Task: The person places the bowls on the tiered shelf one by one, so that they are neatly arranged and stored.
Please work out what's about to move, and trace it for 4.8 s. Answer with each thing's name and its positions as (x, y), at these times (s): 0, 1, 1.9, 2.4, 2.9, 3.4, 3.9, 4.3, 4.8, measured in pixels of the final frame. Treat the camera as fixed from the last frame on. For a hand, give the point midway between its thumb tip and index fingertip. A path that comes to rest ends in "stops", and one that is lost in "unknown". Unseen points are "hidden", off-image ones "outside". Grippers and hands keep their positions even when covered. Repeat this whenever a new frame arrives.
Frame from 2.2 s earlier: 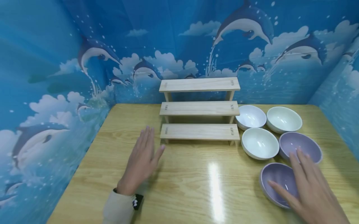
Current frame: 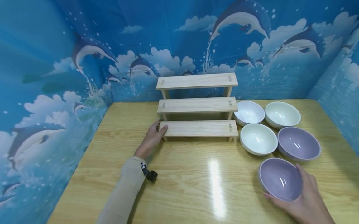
small purple bowl: (280, 180) (275, 175) (243, 153) (224, 140) (206, 122) (192, 104) (181, 93) (179, 86) (173, 82)
right hand: (281, 180) (276, 173) (243, 152) (224, 138) (207, 121) (193, 103) (183, 92) (180, 86) (175, 82)

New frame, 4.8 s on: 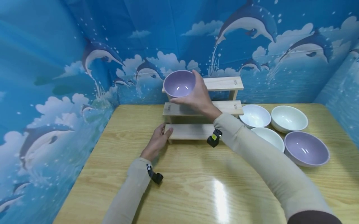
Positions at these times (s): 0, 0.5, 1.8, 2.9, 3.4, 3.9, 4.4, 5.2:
small purple bowl: (179, 85) (178, 80) (178, 76) stops
right hand: (181, 84) (180, 78) (181, 73) (182, 74) (188, 78) (197, 84) (216, 95) (271, 111)

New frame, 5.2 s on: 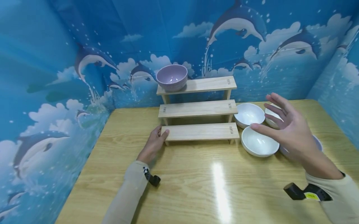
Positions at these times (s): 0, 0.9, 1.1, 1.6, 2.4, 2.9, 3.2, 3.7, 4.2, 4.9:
large purple bowl: (301, 146) (301, 146) (301, 146) (301, 146) (301, 146) (301, 146) (301, 144) (302, 145) (309, 143) (302, 137)
right hand: (263, 109) (310, 126) (313, 130) (313, 137) (311, 143) (301, 145) (302, 145) (305, 147) (311, 145) (305, 140)

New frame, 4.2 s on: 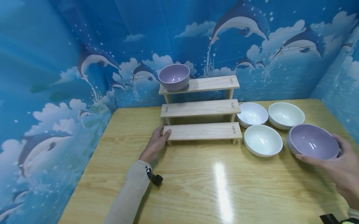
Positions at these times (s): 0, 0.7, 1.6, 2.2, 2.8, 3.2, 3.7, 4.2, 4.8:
large purple bowl: (313, 143) (306, 137) (288, 126) (272, 118) (254, 106) (244, 99) (236, 92) (230, 86) (225, 82)
right hand: (315, 145) (309, 140) (291, 127) (273, 119) (259, 106) (247, 98) (238, 91) (233, 86) (227, 81)

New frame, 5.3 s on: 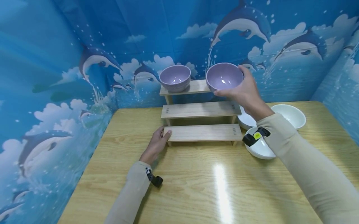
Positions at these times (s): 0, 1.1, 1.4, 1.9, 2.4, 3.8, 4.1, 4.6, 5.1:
right hand: (227, 77) (225, 70) (224, 70) unknown

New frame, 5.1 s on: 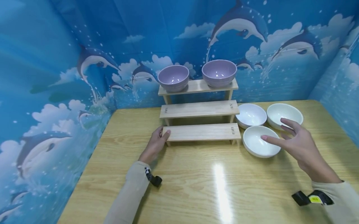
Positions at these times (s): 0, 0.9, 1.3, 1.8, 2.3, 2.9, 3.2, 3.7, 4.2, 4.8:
pale greenish-white bowl: (261, 142) (261, 142) (262, 141) (263, 141) (265, 141) (263, 137) (256, 134) (234, 128) (214, 124) (198, 121)
right hand: (274, 127) (266, 139) (265, 141) (265, 142) (269, 141) (266, 138) (259, 135) (237, 127) (216, 124) (199, 121)

